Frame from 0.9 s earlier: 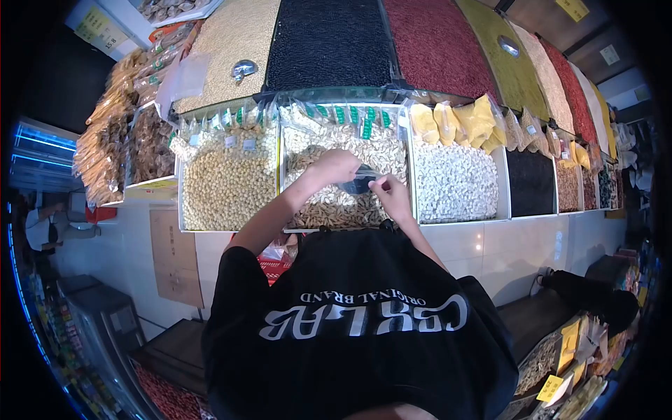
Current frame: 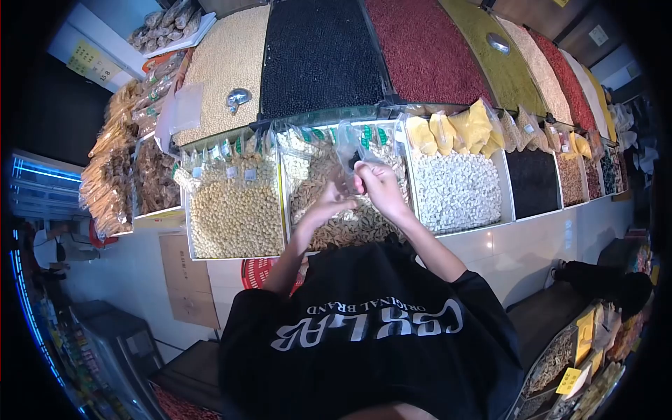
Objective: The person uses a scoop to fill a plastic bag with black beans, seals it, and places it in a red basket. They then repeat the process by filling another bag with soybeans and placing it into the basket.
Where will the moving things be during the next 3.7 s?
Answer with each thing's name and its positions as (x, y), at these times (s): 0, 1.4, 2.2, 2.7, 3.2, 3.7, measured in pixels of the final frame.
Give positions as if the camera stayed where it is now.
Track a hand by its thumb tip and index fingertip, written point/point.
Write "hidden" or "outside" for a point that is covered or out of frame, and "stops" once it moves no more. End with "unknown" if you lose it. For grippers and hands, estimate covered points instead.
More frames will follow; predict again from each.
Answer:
clear plastic bag: (350, 152) (339, 56) (327, 69) (327, 69) (327, 69) hidden
red shopping basket: (265, 274) (265, 274) (265, 274) (327, 286) (461, 263) (444, 288)
left hand: (357, 204)/(344, 165) (313, 39)/(309, 36) (326, 288)/(325, 295) (341, 287)/(341, 292) (427, 271)/(422, 278) (424, 305)/(424, 307)
right hand: (357, 165)/(356, 187) (361, 29)/(360, 24) (389, 241)/(388, 239) (407, 233)/(402, 226) (499, 241)/(496, 239) (460, 242)/(454, 238)

